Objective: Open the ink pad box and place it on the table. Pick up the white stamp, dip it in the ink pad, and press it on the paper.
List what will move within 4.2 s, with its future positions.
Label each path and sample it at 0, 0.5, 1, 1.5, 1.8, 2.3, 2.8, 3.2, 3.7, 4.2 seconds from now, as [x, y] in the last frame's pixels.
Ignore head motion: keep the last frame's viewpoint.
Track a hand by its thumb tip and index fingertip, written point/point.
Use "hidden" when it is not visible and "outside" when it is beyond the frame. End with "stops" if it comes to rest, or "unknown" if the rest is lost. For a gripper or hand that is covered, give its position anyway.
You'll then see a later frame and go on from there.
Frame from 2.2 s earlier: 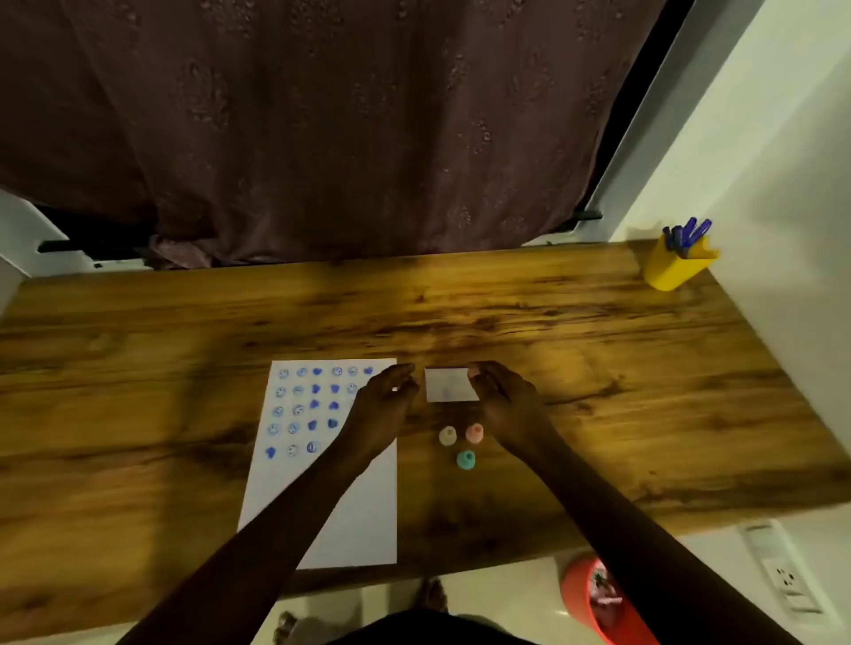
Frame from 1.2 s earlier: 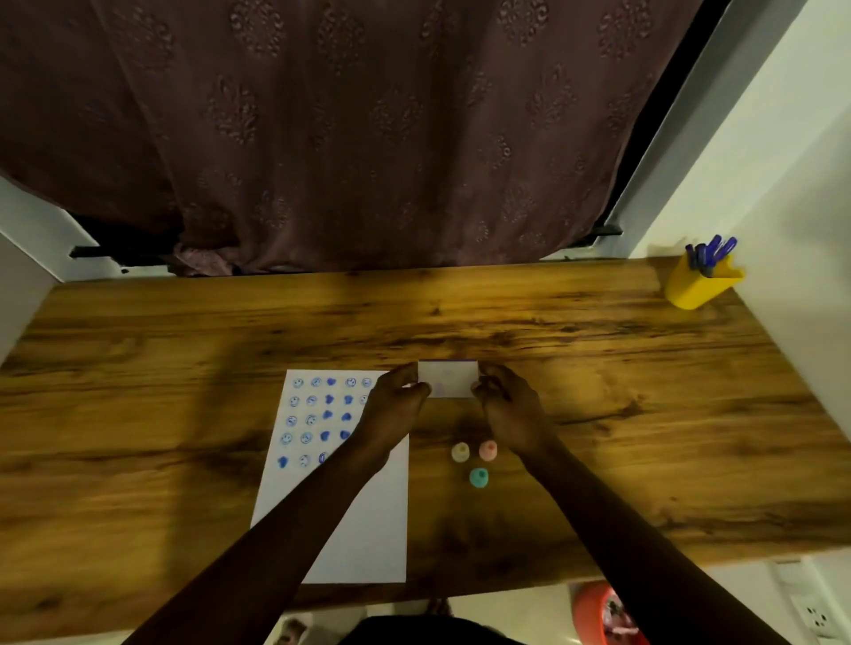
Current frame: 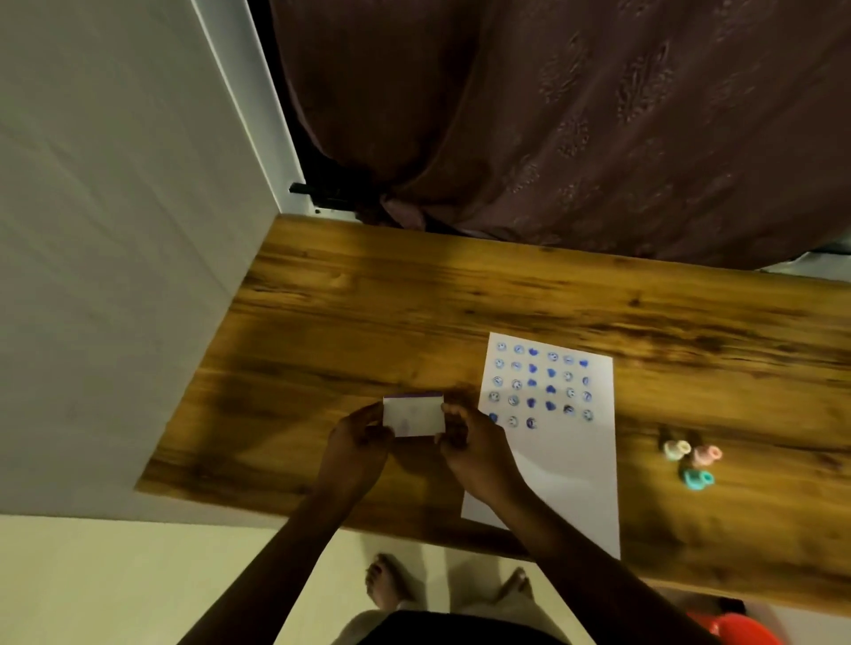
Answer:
left hand: [383, 432]/[395, 406] [399, 437]/[392, 399] [404, 436]/[413, 408] [401, 410]/[417, 396] [405, 388]/[417, 384] [405, 380]/[413, 358] [411, 388]/[404, 369] [430, 378]/[430, 356] [555, 412]/[548, 393] [632, 449]/[623, 429]
right hand: [436, 436]/[440, 404] [440, 444]/[444, 407] [442, 442]/[451, 405] [442, 424]/[451, 399] [444, 421]/[448, 402] [444, 421]/[443, 413] [447, 422]/[446, 415] [459, 420]/[461, 411] [585, 422]/[590, 408] [691, 451]/[687, 434]

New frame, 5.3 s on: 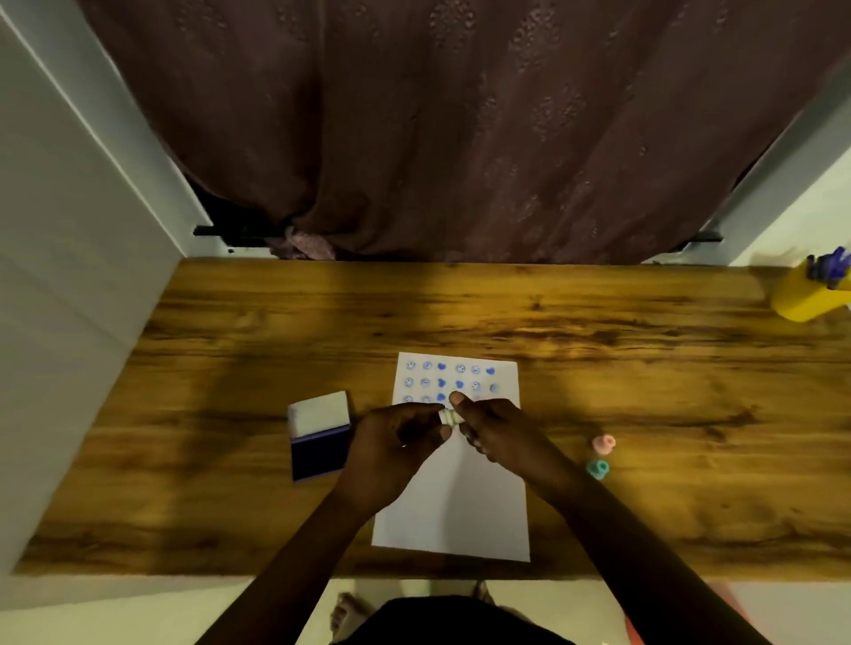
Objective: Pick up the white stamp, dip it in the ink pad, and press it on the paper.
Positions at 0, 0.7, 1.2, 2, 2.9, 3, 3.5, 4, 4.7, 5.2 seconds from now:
white stamp: [451, 418] [329, 436] [337, 441] hidden hidden hidden hidden [484, 450] [505, 451] [564, 392]
left hand: [446, 431]/[441, 393] [248, 439]/[244, 430] [250, 439]/[253, 431] [303, 434]/[301, 422] [349, 427]/[346, 418] [352, 427]/[350, 417] [393, 435]/[393, 420] [469, 463]/[475, 432] [499, 464]/[506, 432] [499, 498]/[492, 452]
right hand: [452, 394]/[452, 410] [318, 432]/[331, 423] [326, 441]/[339, 430] [403, 423]/[422, 423] [452, 437]/[468, 422] [453, 438]/[469, 421] [481, 399]/[499, 426] [484, 458]/[485, 451] [509, 458]/[501, 441] [566, 398]/[570, 391]

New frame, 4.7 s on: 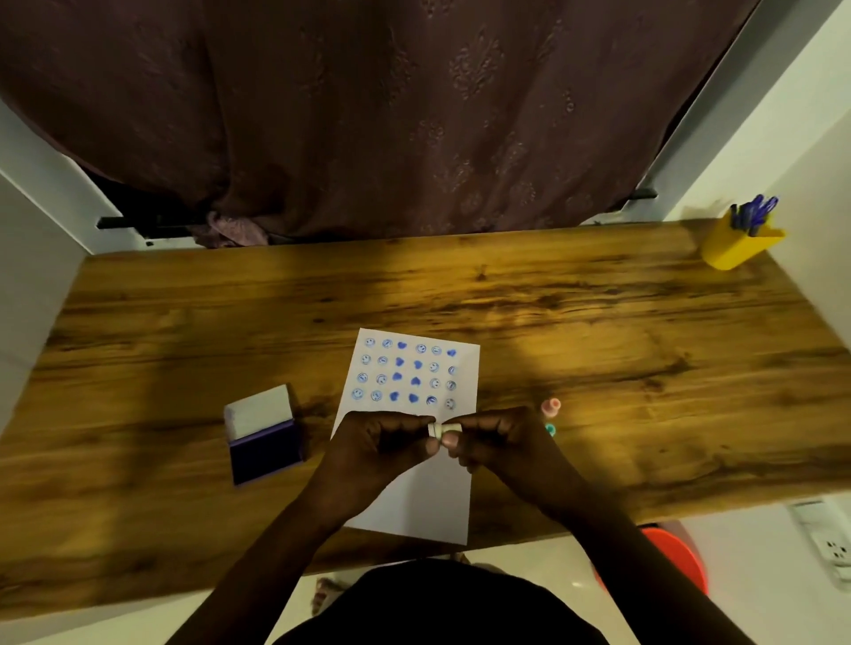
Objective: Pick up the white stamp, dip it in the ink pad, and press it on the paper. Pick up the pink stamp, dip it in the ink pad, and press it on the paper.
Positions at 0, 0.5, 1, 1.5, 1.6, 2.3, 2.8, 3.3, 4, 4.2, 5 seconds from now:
white stamp: [445, 430] [507, 360] stops
pink stamp: [551, 407] [551, 407] [551, 407] [546, 410] [548, 409] [429, 416] [359, 428] [260, 449] [273, 448] [272, 450] [435, 408]
left hand: [437, 445]/[441, 411] [447, 475]/[438, 430] [435, 496]/[428, 446] [442, 492]/[427, 445] [442, 492]/[427, 445] [422, 433]/[412, 393] [337, 451]/[334, 438] [245, 523]/[239, 499] [228, 516]/[227, 493] [259, 520]/[259, 498] [381, 514]/[378, 490]
right hand: [449, 436]/[442, 420] [508, 367]/[512, 359] [503, 358]/[509, 350] [542, 404]/[562, 397] [545, 403]/[560, 399] [432, 398]/[432, 404] [357, 436]/[357, 419] [252, 445]/[266, 437] [278, 458]/[273, 438] [277, 452]/[271, 435] [431, 408]/[437, 404]

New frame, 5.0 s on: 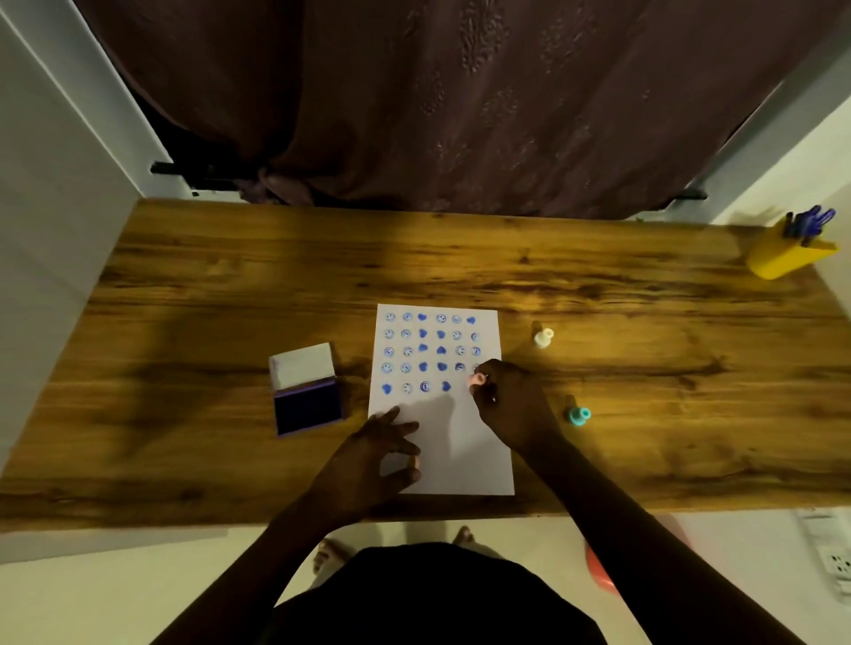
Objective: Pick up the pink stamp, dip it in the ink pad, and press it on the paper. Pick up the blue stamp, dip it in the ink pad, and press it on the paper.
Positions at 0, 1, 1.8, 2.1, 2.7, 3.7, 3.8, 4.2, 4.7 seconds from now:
pink stamp: [477, 380] [465, 381] [509, 376] [493, 403] [499, 407] [567, 336] stops
turquoise blue stamp: [578, 415] [578, 415] [578, 415] [578, 415] [578, 415] [578, 415] [578, 415] [578, 415] [576, 393]
left hand: [419, 474]/[417, 452] [421, 470]/[419, 447] [446, 420]/[441, 396] [471, 418]/[472, 377] [494, 418]/[500, 386] [498, 415]/[499, 391] [500, 414]/[501, 390] [507, 408]/[514, 384] [506, 409]/[508, 382]
right hand: [474, 379]/[478, 377] [460, 387]/[464, 369] [506, 376]/[502, 372] [494, 405]/[490, 391] [503, 404]/[491, 404] [567, 338]/[566, 336] [566, 339]/[565, 335] [576, 381]/[590, 374] [562, 391]/[567, 391]

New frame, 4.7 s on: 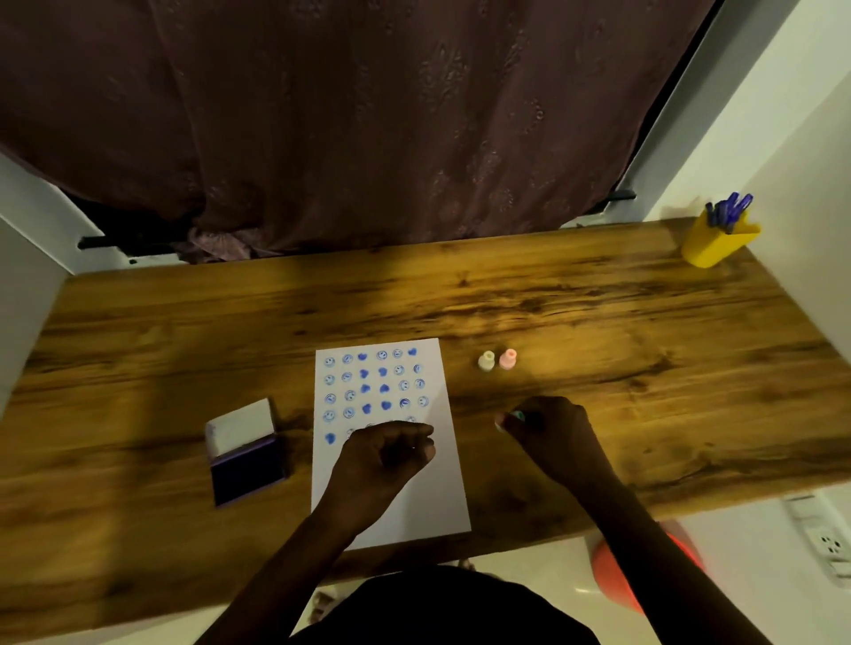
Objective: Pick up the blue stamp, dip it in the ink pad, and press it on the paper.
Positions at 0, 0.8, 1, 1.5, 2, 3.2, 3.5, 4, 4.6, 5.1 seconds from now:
turquoise blue stamp: [517, 416] [372, 433] [368, 423] [263, 440] [256, 464] [307, 422] [433, 404] [426, 418] stops
left hand: [437, 448]/[434, 420] [359, 441]/[357, 416] [336, 444]/[337, 426] [330, 504]/[329, 484] [334, 511]/[325, 510] [338, 507]/[332, 490] [336, 505]/[333, 491] [338, 504]/[333, 489] [337, 502]/[327, 483] [340, 507]/[335, 493]
right hand: [502, 417]/[509, 415] [374, 433]/[373, 421] [368, 426]/[367, 410] [259, 445]/[272, 428] [258, 467]/[261, 447] [302, 428]/[313, 417] [433, 407]/[439, 403] [424, 422]/[429, 408] [420, 424]/[428, 407] [424, 416]/[430, 403]

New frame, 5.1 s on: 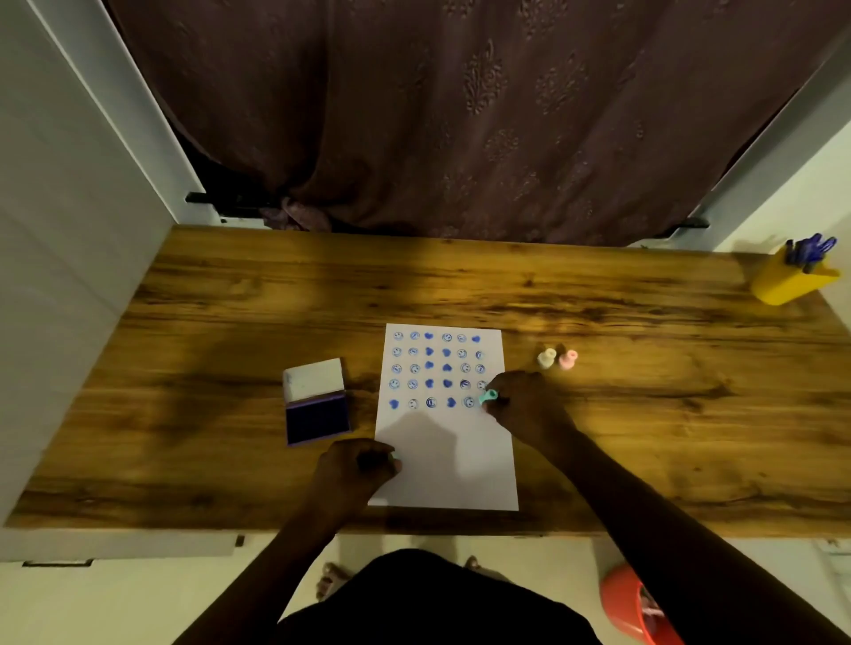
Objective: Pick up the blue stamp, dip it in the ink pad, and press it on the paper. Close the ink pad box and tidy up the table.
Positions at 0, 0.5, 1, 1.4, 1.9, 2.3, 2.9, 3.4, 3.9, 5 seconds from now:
turquoise blue stamp: [487, 396] [529, 412] [510, 453] [521, 449] [538, 447] [561, 400] [565, 375] stops
left hand: [399, 465]/[396, 451] [444, 448]/[439, 432] [493, 448]/[506, 428] [515, 449]/[517, 432] [535, 454]/[539, 426] [528, 434]/[522, 418] [498, 428]/[494, 406] [488, 428]/[487, 410] [403, 421]/[407, 408] [274, 412]/[281, 412]
right hand: [485, 396]/[490, 386] [535, 413]/[527, 409] [511, 453]/[504, 442] [525, 451]/[512, 443] [541, 426]/[529, 443] [559, 403]/[566, 400] [563, 374]/[567, 356] [564, 377]/[571, 368] [461, 379]/[459, 374] [338, 385]/[340, 376]

